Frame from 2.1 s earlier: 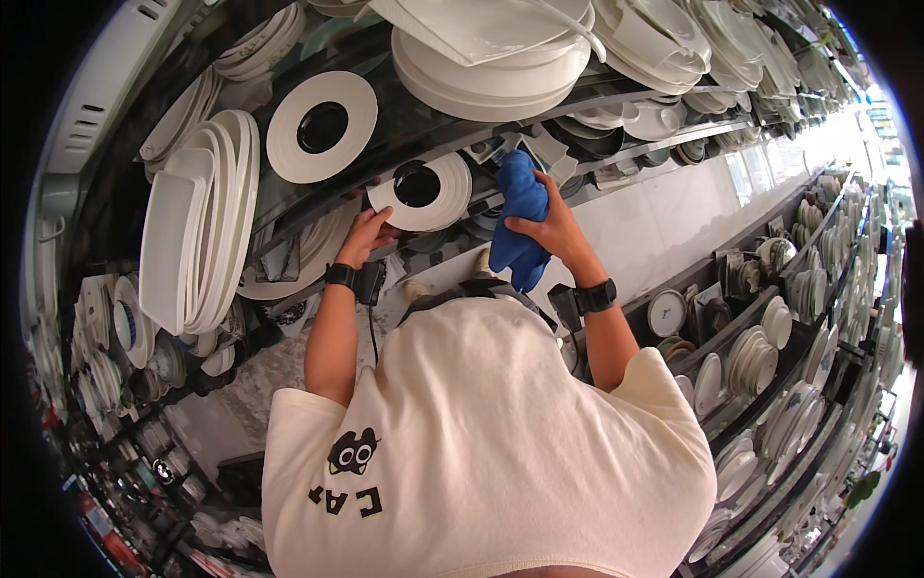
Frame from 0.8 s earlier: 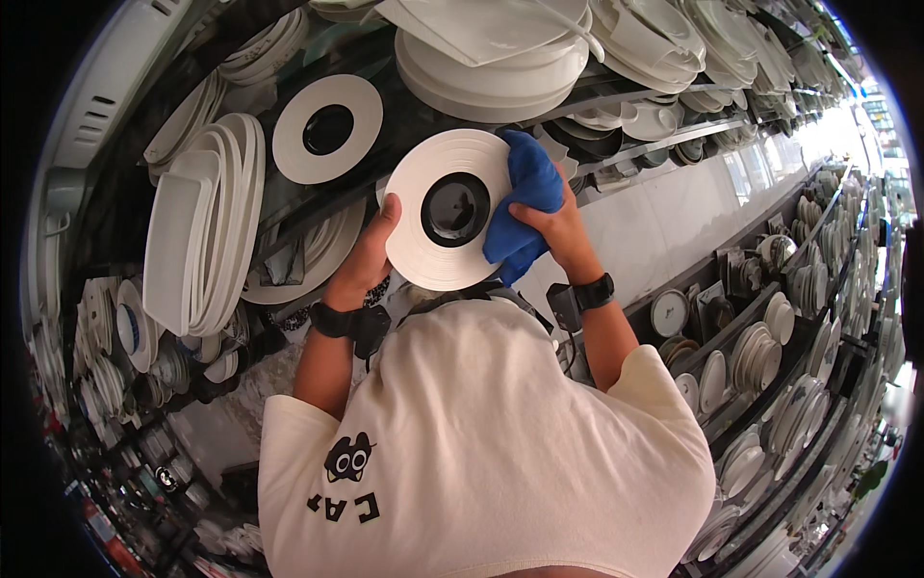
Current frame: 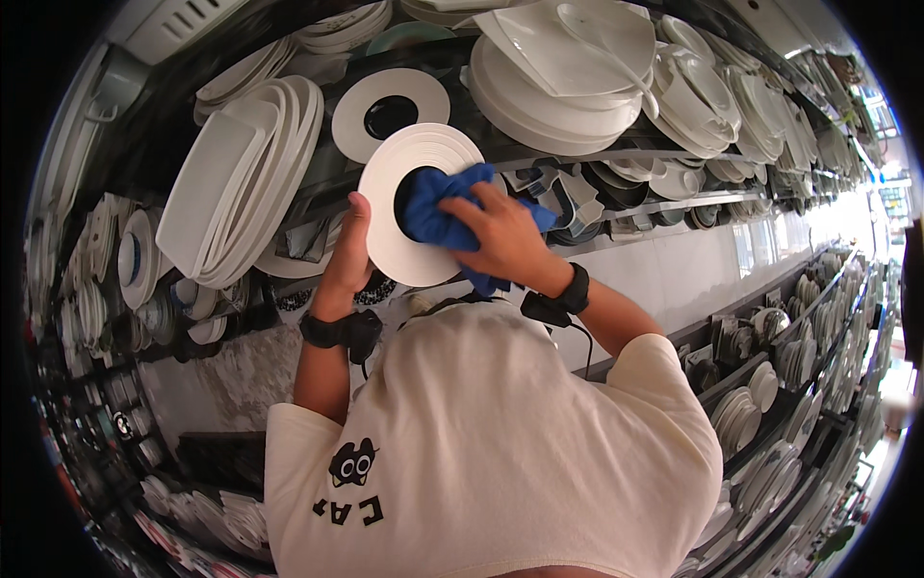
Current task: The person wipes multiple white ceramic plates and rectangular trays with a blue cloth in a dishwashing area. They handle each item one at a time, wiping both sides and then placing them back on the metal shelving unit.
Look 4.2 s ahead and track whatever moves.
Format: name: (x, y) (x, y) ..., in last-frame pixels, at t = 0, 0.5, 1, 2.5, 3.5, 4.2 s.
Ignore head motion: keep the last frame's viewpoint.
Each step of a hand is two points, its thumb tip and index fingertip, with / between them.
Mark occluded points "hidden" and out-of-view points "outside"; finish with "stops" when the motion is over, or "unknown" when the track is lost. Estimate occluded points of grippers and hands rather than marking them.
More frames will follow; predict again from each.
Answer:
blue cloth: (455, 214) (390, 210) (446, 173) (478, 171) (510, 209) (511, 217)
white plate with black center: (424, 204) (403, 197) (363, 169) (403, 198) (374, 121) (389, 113)
left hand: (350, 188)/(400, 177) (322, 182)/(374, 169) (278, 211)/(313, 167) (353, 238)/(352, 214) (351, 148)/(353, 138) (354, 138)/(364, 139)
right hand: (457, 246)/(445, 205) (389, 244)/(376, 189) (428, 191)/(459, 112) (465, 192)/(493, 124) (496, 222)/(535, 169) (498, 231)/(536, 180)

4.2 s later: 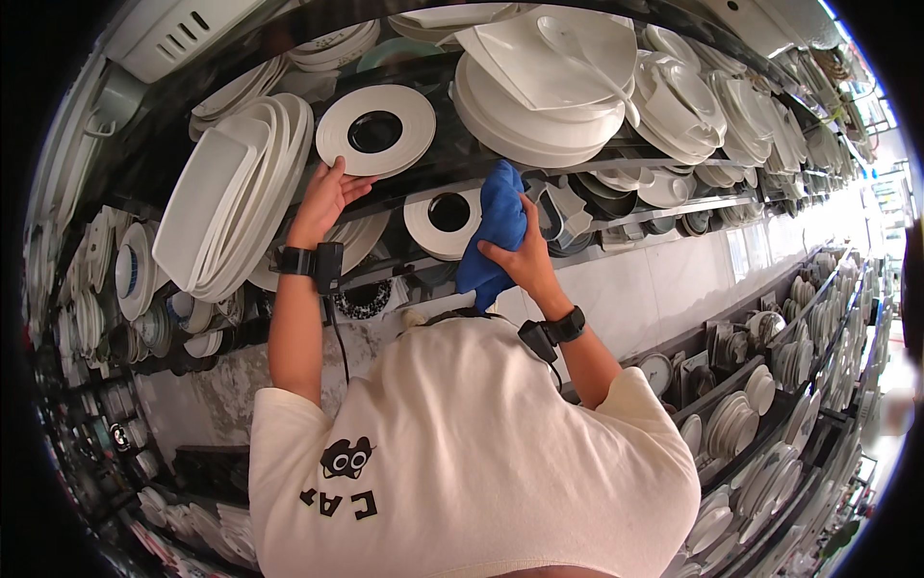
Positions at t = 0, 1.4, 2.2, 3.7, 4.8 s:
blue cloth: (495, 231) (555, 251) (539, 239) (554, 265) (385, 231)
white plate with black center: (448, 214) (447, 217) (447, 219) (502, 261) (325, 257)
left hand: (341, 157)/(351, 157) (425, 227)/(420, 235) (419, 224)/(417, 234) (465, 224)/(490, 229) (271, 305)/(290, 252)
right hand: (482, 245)/(519, 194) (543, 257)/(578, 217) (526, 251)/(562, 209) (544, 269)/(573, 229) (367, 239)/(384, 178)

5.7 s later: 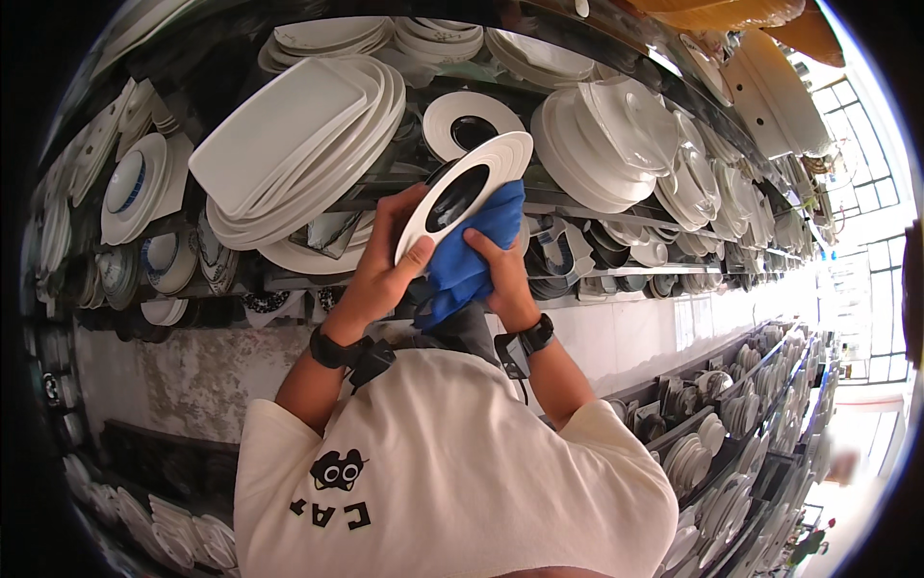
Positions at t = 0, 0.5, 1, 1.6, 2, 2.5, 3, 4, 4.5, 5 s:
blue cloth: (471, 253) (485, 209) (440, 266) (421, 280) (487, 228) (464, 220) (514, 241) (547, 288) stops
white plate with black center: (459, 198) (436, 234) (415, 224) (416, 227) (425, 249) (420, 254) (452, 229) (473, 135) stops
left hand: (426, 238)/(415, 188) (392, 236)/(408, 197) (363, 217)/(390, 193) (362, 208)/(389, 193) (370, 226)/(399, 204) (370, 236)/(394, 210) (409, 246)/(408, 213) (434, 130)/(442, 141) (441, 128)/(447, 136) (441, 130)/(437, 148)
right hand: (467, 235)/(481, 209) (466, 225)/(513, 177) (443, 288)/(440, 243) (414, 312)/(402, 251) (466, 234)/(493, 177) (447, 246)/(471, 165) (499, 238)/(524, 197) (539, 282)/(571, 253) stops

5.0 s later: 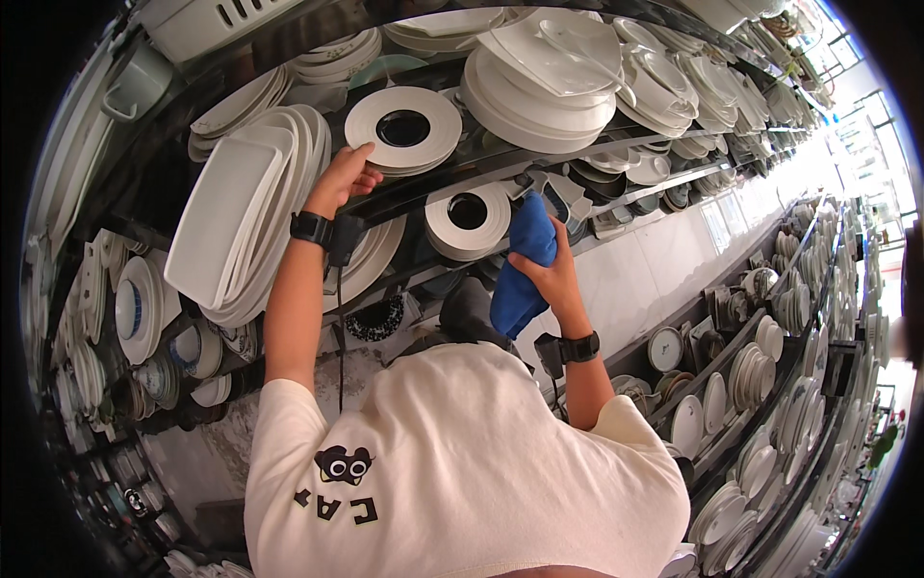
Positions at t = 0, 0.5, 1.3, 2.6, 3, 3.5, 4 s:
blue cloth: (525, 260) (525, 262) (569, 250) (581, 242) (567, 237) (585, 240) (560, 224)
white plate with black center: (466, 212) (466, 212) (466, 212) (472, 213) (523, 252) (551, 238) (550, 263)
left hand: (369, 142)/(374, 159) (372, 146)/(359, 177) (430, 242)/(427, 256) (446, 237)/(447, 231) (479, 267)/(481, 258) (527, 225)/(518, 218) (536, 236)/(529, 240)
right hand: (511, 258)/(542, 217) (512, 258)/(540, 217) (559, 247)/(579, 212) (579, 233)/(584, 208) (577, 210)/(566, 201) (575, 232)/(574, 203) (551, 254)/(539, 201)

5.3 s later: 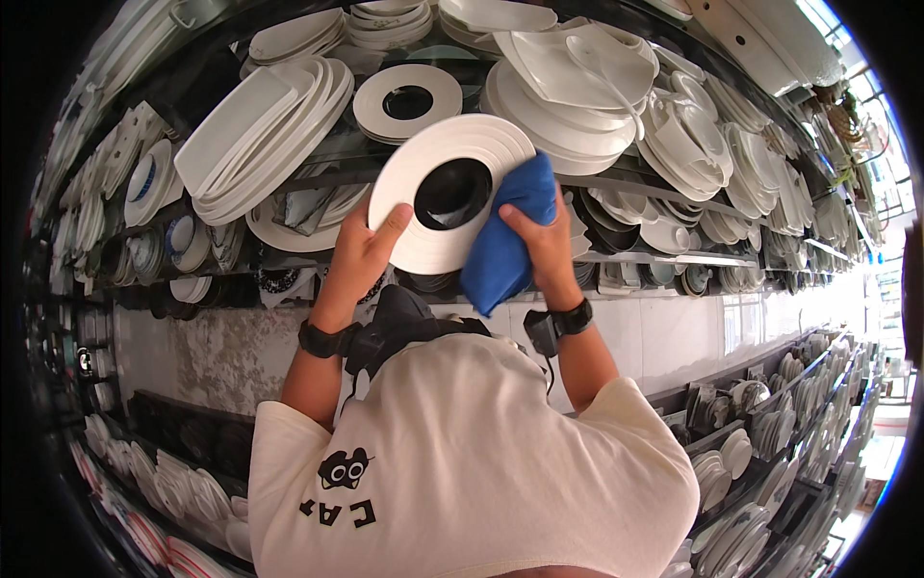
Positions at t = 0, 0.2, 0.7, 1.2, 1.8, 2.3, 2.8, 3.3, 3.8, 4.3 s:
blue cloth: (511, 231) (505, 236) (519, 221) (461, 223) (515, 259) (525, 267) (524, 267) (530, 272) (543, 280) (547, 289)
white plate with black center: (453, 194) (449, 199) (449, 236) (439, 200) (401, 121) (397, 102) (399, 101) (405, 97) stops
left hand: (408, 209)/(411, 191) (408, 219)/(408, 199) (400, 230)/(400, 199) (391, 205)/(395, 190) (355, 126)/(363, 127) (361, 110)/(373, 113) (363, 103)/(367, 129) (372, 116)/(349, 146) (366, 163)/(372, 186) (423, 223)/(417, 231)
right hand: (502, 208)/(521, 176) (499, 210)/(516, 184) (498, 217)/(520, 156) (441, 247)/(429, 196) (504, 266)/(504, 222) (513, 272)/(513, 232) (512, 274)/(512, 235) (518, 277)/(521, 240) (534, 277)/(543, 242) (542, 278)/(557, 251)

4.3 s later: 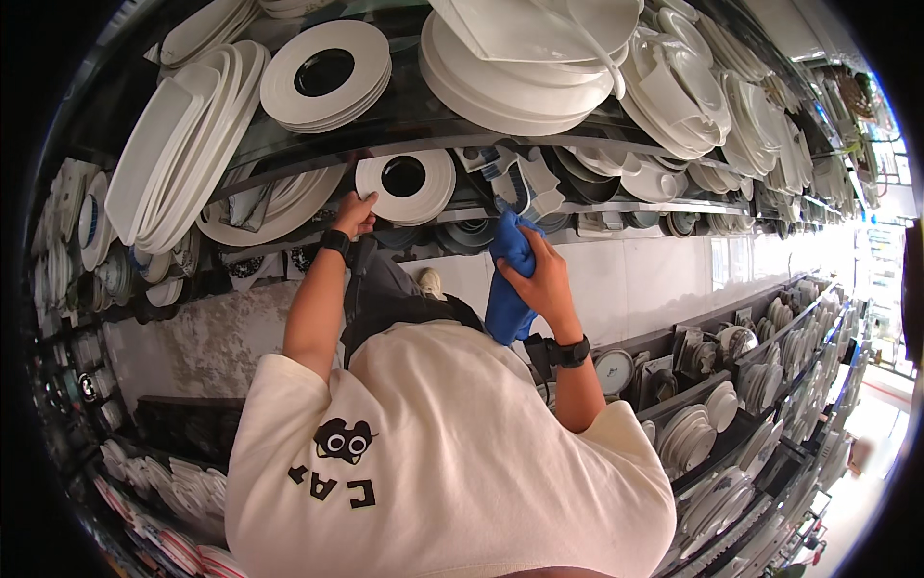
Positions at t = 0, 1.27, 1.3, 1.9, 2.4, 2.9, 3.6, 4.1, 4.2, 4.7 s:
blue cloth: (510, 275) (501, 260) (501, 262) (499, 244) (462, 209) (433, 163) (456, 216) (434, 233) (446, 198) (441, 214)
white plate with black center: (403, 178) (445, 251) (445, 252) (444, 230) (410, 248) (406, 230) (419, 230) (394, 234) (400, 245) (390, 265)
left hand: (377, 193)/(372, 202) (391, 251)/(404, 233) (396, 253)/(410, 234) (402, 205)/(427, 174) (354, 194)/(386, 179) (346, 178)/(375, 152) (356, 187)/(375, 155) (318, 184)/(349, 166) (335, 189)/(364, 174) (327, 221)/(362, 190)
right hand: (503, 262)/(520, 229) (503, 231)/(510, 206) (497, 240)/(505, 208) (494, 221)/(511, 186) (439, 197)/(475, 138) (421, 203)/(461, 119) (438, 226)/(446, 191) (421, 256)/(423, 199) (431, 239)/(452, 160) (421, 217)/(459, 142)

